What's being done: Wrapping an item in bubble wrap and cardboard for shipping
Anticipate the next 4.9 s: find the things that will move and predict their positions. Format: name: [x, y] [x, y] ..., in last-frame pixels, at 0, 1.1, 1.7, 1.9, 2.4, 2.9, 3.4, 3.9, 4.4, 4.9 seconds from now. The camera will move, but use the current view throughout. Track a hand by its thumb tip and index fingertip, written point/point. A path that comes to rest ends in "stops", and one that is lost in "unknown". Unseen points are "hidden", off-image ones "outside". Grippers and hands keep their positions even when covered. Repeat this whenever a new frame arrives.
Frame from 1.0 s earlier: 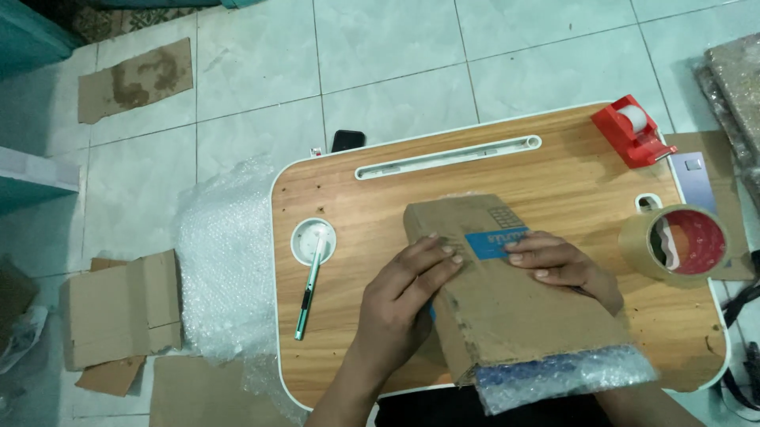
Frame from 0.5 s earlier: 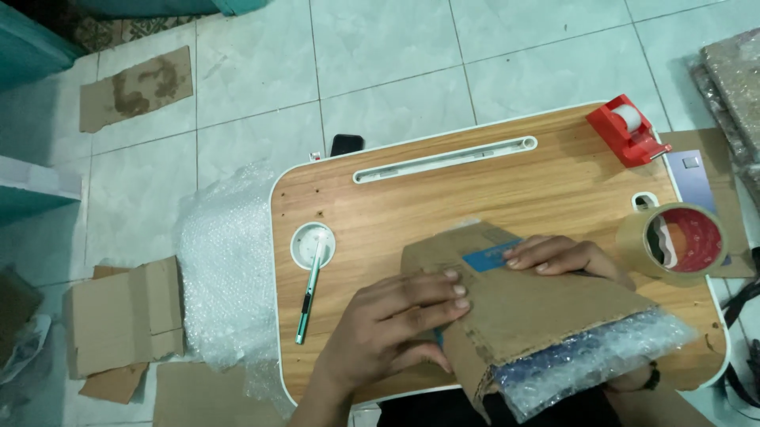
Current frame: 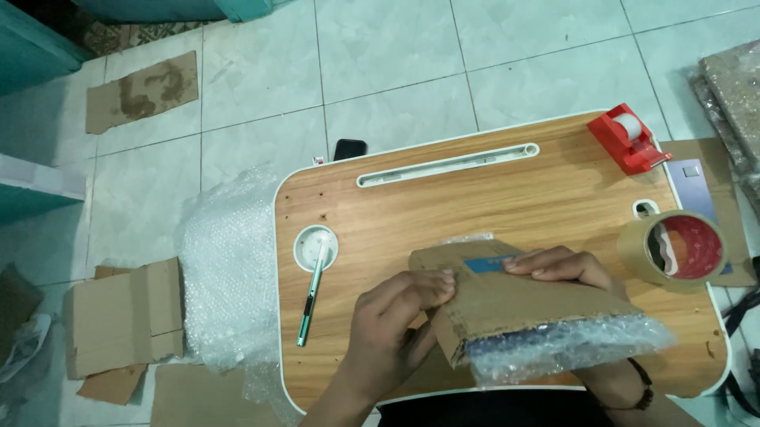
cardboard-wrapped package with bubble wrap: [528, 308] [467, 356] [485, 369] [481, 365] [484, 375] [479, 381] [485, 388] [490, 393] [493, 390] [492, 397]
left hand: [448, 311]/[451, 296] [493, 331]/[470, 312] [441, 352]/[413, 357] [439, 355]/[458, 339] [487, 355]/[470, 350] [431, 354]/[429, 362] [452, 393]/[454, 364] [475, 392]/[462, 384] [504, 374]/[481, 375] [509, 398]/[505, 365]
right hand: [581, 302]/[540, 278] [504, 310]/[497, 317] [545, 327]/[537, 330] [536, 328]/[532, 330] [519, 354]/[524, 350] [510, 349]/[530, 360] [518, 398]/[538, 392] [520, 395]/[534, 401] [518, 385]/[542, 384] [548, 419]/[549, 384]

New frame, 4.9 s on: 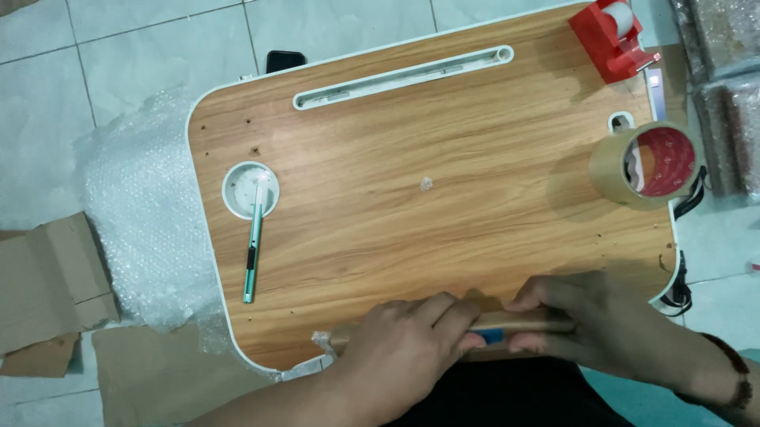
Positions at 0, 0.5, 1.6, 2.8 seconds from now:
cardboard-wrapped package with bubble wrap: [463, 336] [462, 318] [444, 307] [429, 195]
left hand: [483, 339]/[477, 305] [444, 304]/[446, 278] [377, 297]/[376, 290] [432, 163]/[381, 181]
right hand: [518, 349]/[519, 314] [511, 298]/[519, 292] [506, 266]/[497, 246] [459, 151]/[480, 129]

